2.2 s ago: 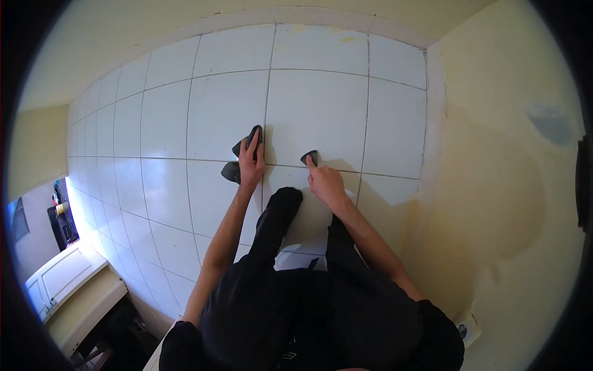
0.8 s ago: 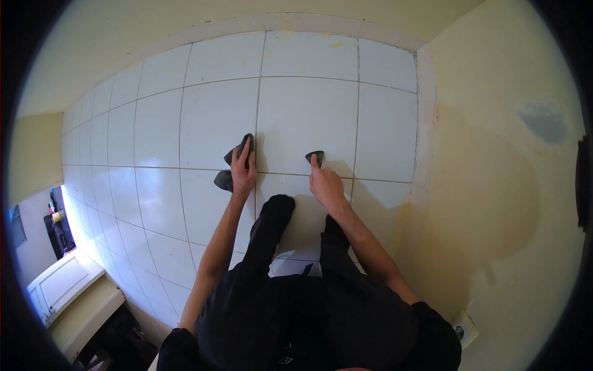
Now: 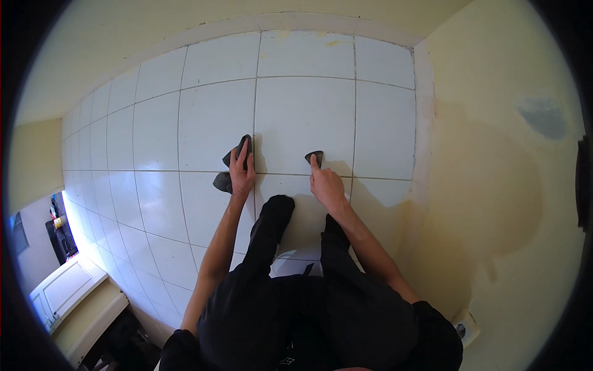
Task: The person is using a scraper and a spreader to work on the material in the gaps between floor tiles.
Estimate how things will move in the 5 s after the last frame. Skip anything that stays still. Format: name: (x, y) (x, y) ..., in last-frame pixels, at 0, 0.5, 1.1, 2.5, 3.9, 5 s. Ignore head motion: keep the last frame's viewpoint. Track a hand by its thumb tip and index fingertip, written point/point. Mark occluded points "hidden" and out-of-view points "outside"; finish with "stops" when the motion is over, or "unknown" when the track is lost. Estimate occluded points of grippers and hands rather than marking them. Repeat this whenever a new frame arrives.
dark gray cloth: (234, 163) (234, 163) (235, 163) (235, 162) (257, 147) (319, 176)
metal scraper with dark handle: (316, 162) (316, 161) (320, 161) (334, 156) (374, 184) (380, 187)
left hand: (251, 154)/(247, 139) (250, 154)/(247, 139) (250, 155)/(247, 139) (249, 154)/(247, 139) (246, 127)/(238, 116) (327, 163)/(341, 152)
right hand: (312, 178)/(315, 158) (313, 177)/(315, 156) (317, 173)/(319, 153) (328, 167)/(334, 149) (367, 195)/(375, 175) (371, 196)/(386, 175)

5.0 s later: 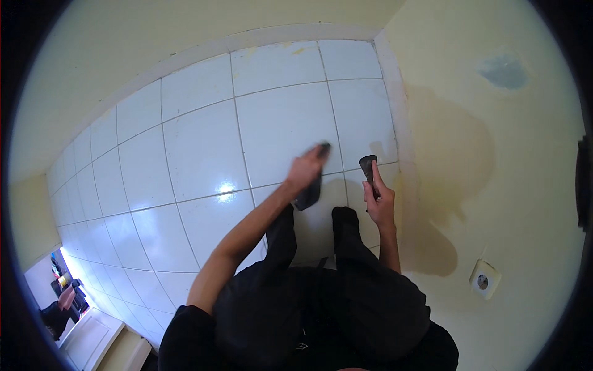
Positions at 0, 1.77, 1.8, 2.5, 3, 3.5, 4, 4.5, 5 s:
dark gray cloth: (311, 178) (234, 158) (234, 158) (235, 158) (235, 158) (237, 158) (293, 155) (323, 191) (256, 150)
metal scraper with dark handle: (371, 173) (331, 171) (331, 173) (334, 171) (334, 170) (336, 168) (366, 178) (367, 176) (326, 179)
left hand: (316, 164)/(326, 151) (230, 133)/(227, 123) (231, 133)/(227, 122) unknown
right hand: (364, 184)/(374, 162) (330, 186)/(331, 168) (330, 186)/(331, 169) (332, 182)/(333, 167) (334, 182)/(334, 166) (336, 178)/(335, 164) (365, 186)/(367, 169) (366, 185)/(369, 167) (327, 192)/(325, 176)

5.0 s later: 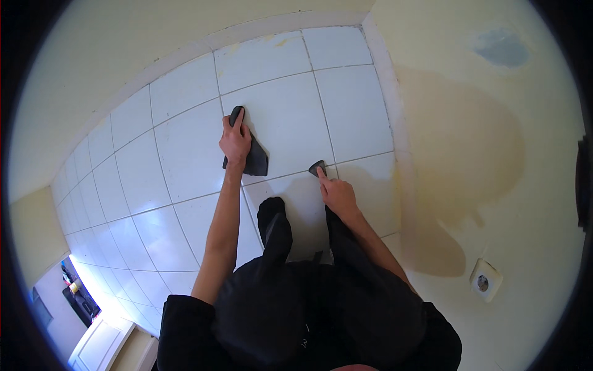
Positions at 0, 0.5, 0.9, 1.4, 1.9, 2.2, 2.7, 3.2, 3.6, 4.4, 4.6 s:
dark gray cloth: (246, 147) (246, 146) (264, 158) (314, 183) (219, 147) (217, 148) (216, 148) (219, 153) (295, 173) (231, 210) (232, 214)
metal scraper with dark handle: (320, 173) (317, 171) (338, 169) (353, 164) (320, 175) (307, 177) (291, 171) (284, 172) (342, 155) (305, 167) (286, 175)
left hand: (243, 125)/(243, 110) (242, 125)/(242, 110) (279, 141)/(287, 126) (333, 175)/(343, 167) (212, 126)/(213, 114) (209, 126)/(209, 114) (208, 126)/(207, 114) (219, 131)/(220, 116) (319, 169)/(326, 163) (248, 204)/(257, 197) (249, 209)/(259, 201)
right hand: (321, 186)/(319, 169) (318, 184)/(318, 165) (340, 178)/(340, 161) (353, 174)/(355, 155) (324, 186)/(320, 171) (309, 190)/(306, 174) (296, 183)/(291, 166) (289, 183)/(283, 168) (340, 167)/(338, 149) (310, 178)/(304, 161) (294, 184)/(284, 171)

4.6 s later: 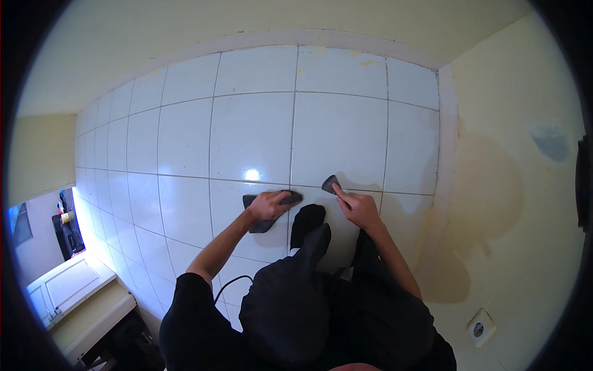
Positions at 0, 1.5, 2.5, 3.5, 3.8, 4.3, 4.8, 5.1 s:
dark gray cloth: (267, 208) (271, 158) (275, 165) (272, 164) (275, 159) (354, 106) (329, 92) (281, 97)
metal scraper with dark handle: (335, 188) (323, 159) (391, 142) (339, 146) (363, 143) (388, 133) (382, 133) (382, 132)
left hand: (285, 208)/(298, 204) (278, 140)/(283, 123) (288, 152)/(289, 132) (279, 151)/(281, 133) (284, 151)/(290, 132) (378, 107)/(390, 96) (332, 73)/(335, 58) (276, 76)/(273, 64)
right hand: (339, 199)/(335, 184) (315, 162)/(341, 168) (398, 126)/(393, 152) (341, 148)/(338, 133) (365, 154)/(356, 129) (385, 139)/(383, 121) (381, 139)/(379, 123) (382, 140)/(383, 129)

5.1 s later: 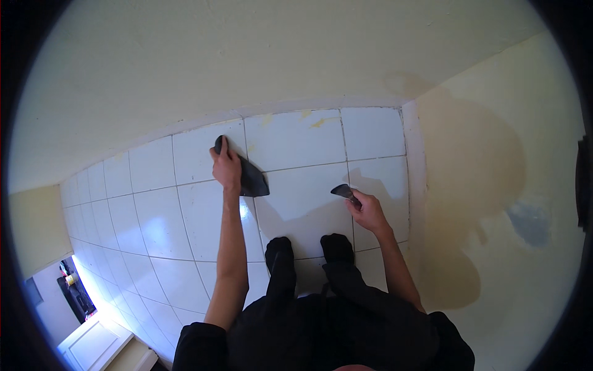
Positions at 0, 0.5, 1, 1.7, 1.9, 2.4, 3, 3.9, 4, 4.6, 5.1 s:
dark gray cloth: (241, 172) (309, 188) (262, 171) (215, 264) (211, 263) (199, 251) (195, 249) (269, 186) (267, 183) (265, 180) (270, 181)
metal scraper with dark handle: (347, 194) (347, 191) (351, 193) (350, 194) (348, 195) (349, 193) (348, 190) (336, 194) (332, 200) (315, 177) (318, 173)
left hand: (231, 151)/(225, 137) (333, 184)/(346, 169) (259, 150)/(261, 133) (203, 253)/(196, 243) (204, 253)/(196, 243) (204, 254)/(197, 243) (203, 250)/(195, 240) (271, 178)/(278, 159) (267, 173)/(272, 154) (266, 166)/(270, 145) (275, 165)/(275, 145)
right hand: (348, 202)/(348, 189) (347, 199)/(345, 190) (351, 198)/(349, 190) (348, 202)/(357, 208) (348, 203)/(357, 208) (348, 202)/(357, 207) (349, 201)/(357, 206) (343, 201)/(346, 201) (342, 206)/(342, 201) (334, 190)/(317, 172) (329, 169)/(315, 167)

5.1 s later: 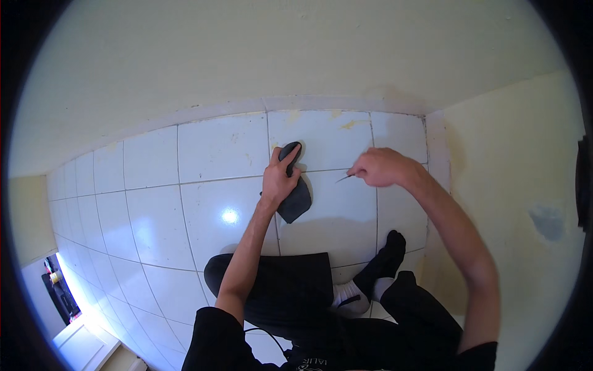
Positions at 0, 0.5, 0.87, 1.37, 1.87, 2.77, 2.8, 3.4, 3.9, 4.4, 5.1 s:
metal scraper with dark handle: (347, 177) (322, 182) (313, 180) (311, 179) (311, 178) (309, 179) (310, 178) (309, 179) (307, 176) stops
left hand: (296, 167)/(299, 146) (285, 174)/(288, 150) stops
right hand: (360, 174)/(343, 171) (327, 199)/(326, 181) (319, 201)/(316, 178) (314, 202)/(313, 176) (314, 202)/(313, 176) (311, 199)/(310, 175) (310, 200)/(309, 176) (311, 200)/(310, 175) (310, 197)/(309, 174) (306, 196)/(307, 174) (304, 196)/(306, 173)

